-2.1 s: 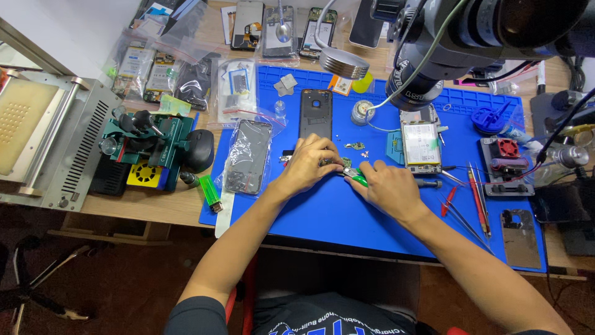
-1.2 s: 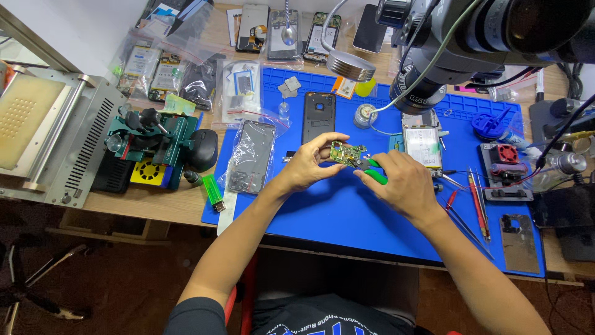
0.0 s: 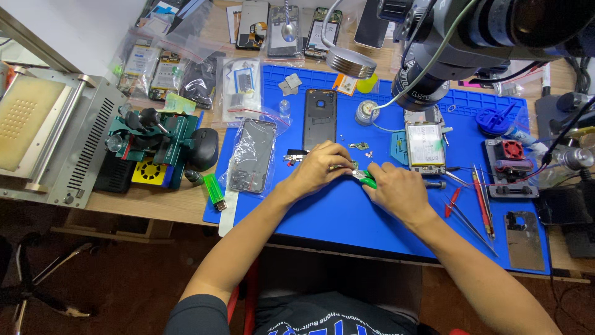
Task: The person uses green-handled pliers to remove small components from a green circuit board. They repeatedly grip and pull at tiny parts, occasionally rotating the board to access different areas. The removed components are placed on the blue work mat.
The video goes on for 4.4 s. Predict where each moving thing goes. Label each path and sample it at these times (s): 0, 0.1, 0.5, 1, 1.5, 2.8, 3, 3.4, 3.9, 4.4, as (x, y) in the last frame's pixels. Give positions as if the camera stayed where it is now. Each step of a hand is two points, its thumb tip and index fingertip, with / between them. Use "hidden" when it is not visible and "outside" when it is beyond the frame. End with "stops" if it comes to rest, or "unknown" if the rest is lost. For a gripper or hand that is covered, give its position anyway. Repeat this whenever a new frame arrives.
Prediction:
green-handled pliers: (366, 179) (366, 179) (371, 171) (382, 186) (391, 188) (364, 143) stops
green circuit board: (344, 166) (344, 166) (344, 171) (349, 169) (351, 168) (337, 137) (333, 135) (331, 133) (336, 131) (339, 134)
left hand: (353, 171)/(350, 169) (351, 171)/(351, 169) (353, 163)/(354, 160) (365, 153)/(365, 150) (346, 174)/(344, 159) (335, 140)/(336, 124) (334, 135)/(334, 120) (333, 134)/(331, 119) (333, 133)/(333, 116) (339, 142)/(337, 123)
right hand: (363, 182)/(374, 174) (365, 181)/(374, 175) (363, 173)/(375, 159) (374, 189)/(384, 174) (385, 188)/(393, 174) (348, 141)/(350, 132) (343, 138)/(346, 128) stops

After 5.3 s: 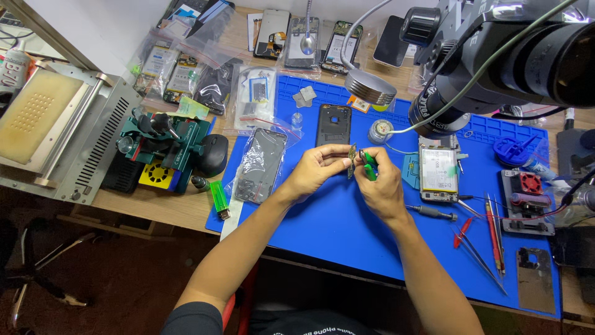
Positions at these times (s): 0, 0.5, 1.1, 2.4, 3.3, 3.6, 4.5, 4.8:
green-handled pliers: (368, 167) (365, 171) (371, 164) (359, 166) stops
green circuit board: (351, 161) (346, 168) (332, 138) (330, 142) stops
left hand: (351, 161)/(353, 146) (347, 160)/(354, 157) (330, 144)/(336, 124) (339, 153)/(337, 124) (340, 152)/(329, 132) stops
right hand: (360, 165)/(360, 159) (355, 169)/(356, 166) (363, 170)/(372, 142) (346, 167)/(357, 145) (346, 167)/(352, 146) stops

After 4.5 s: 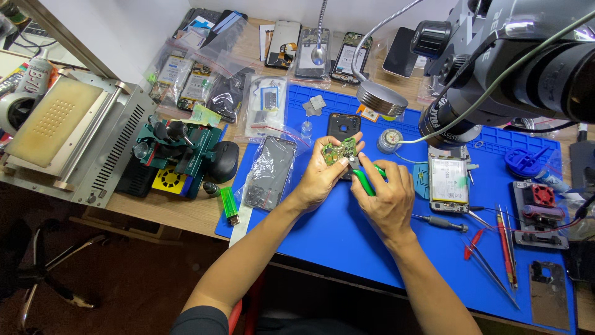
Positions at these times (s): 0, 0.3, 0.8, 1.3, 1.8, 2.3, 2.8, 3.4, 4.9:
green-handled pliers: (366, 175) (366, 175) (367, 176) (370, 174) (373, 175) (382, 172) (385, 174) (390, 180) (388, 180)
green circuit board: (338, 152) (339, 151) (338, 153) (340, 153) (342, 153) (349, 156) (350, 154) (351, 155) (356, 158)
left hand: (348, 159)/(339, 144) (347, 158)/(338, 143) (348, 159)/(339, 142) (352, 161)/(344, 145) (357, 164)/(348, 142) (358, 168)/(357, 142) (356, 166)/(355, 139) (357, 166)/(358, 142) (355, 168)/(362, 147)
right hand: (355, 174)/(361, 157) (356, 174)/(360, 157) (358, 174)/(362, 157) (363, 174)/(364, 157) (362, 175)/(368, 159) (370, 177)/(369, 158) (374, 177)/(374, 156) (377, 179)/(381, 161) (378, 182)/(375, 165)

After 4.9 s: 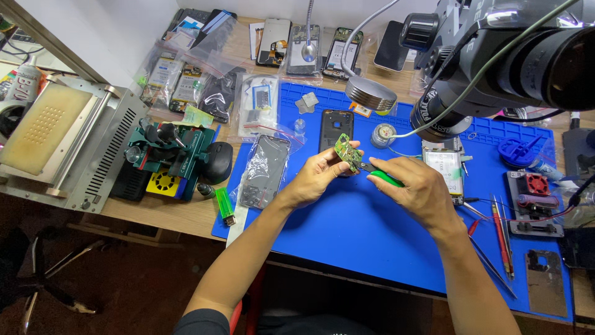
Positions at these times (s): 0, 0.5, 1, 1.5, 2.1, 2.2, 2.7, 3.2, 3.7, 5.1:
left hand: (348, 164)/(355, 142) (351, 166)/(356, 144) (353, 169)/(359, 146) (348, 163)/(355, 141) (352, 168)/(358, 145) (351, 168)/(358, 145) (354, 174)/(363, 154) stops
right hand: (372, 177)/(368, 160) (372, 178)/(372, 163) (376, 179)/(377, 165) (380, 178)/(383, 161) (371, 177)/(373, 161) (372, 177)/(371, 162) (386, 179)/(381, 166) (386, 177)/(381, 166) (378, 177)/(380, 157) (369, 177)/(368, 161)

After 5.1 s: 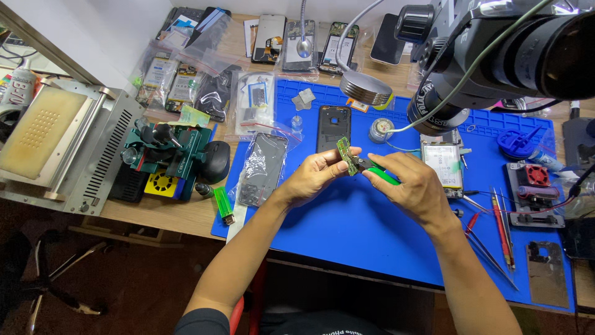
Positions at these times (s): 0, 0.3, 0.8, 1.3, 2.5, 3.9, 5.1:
left hand: (348, 163)/(357, 149) (350, 167)/(362, 154) (345, 156)/(357, 146) (345, 158)/(355, 146) (350, 173)/(365, 164) (342, 158)/(358, 151) (348, 174)/(357, 158)
right hand: (366, 172)/(366, 156) (374, 172)/(370, 161) (372, 169)/(373, 150) (368, 170)/(370, 151) (382, 179)/(377, 165) (369, 174)/(373, 153) (370, 179)/(366, 167)

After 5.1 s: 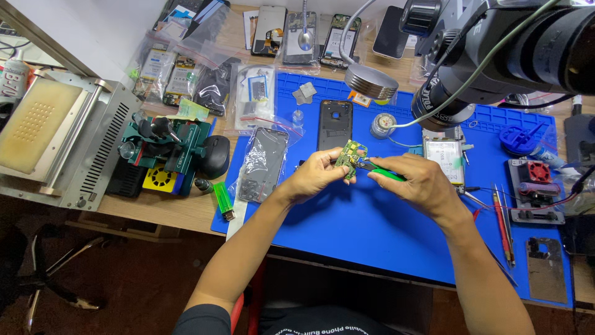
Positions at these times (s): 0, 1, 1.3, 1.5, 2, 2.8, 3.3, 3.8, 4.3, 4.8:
left hand: (349, 170)/(359, 153) (342, 148)/(351, 142) (344, 150)/(359, 138) (346, 153)/(362, 137) (348, 155)/(364, 138) (343, 153)/(362, 141) (337, 142)/(359, 139) (342, 146)/(362, 140) (343, 148)/(362, 144) (345, 150)/(364, 146)
right hand: (373, 175)/(368, 163) (372, 172)/(370, 156) (373, 174)/(375, 156) (374, 176)/(378, 155) (374, 176)/(373, 156) (376, 176)/(374, 157) (379, 173)/(381, 154) (372, 172)/(377, 152) (369, 173)/(370, 155) (376, 175)/(373, 162)

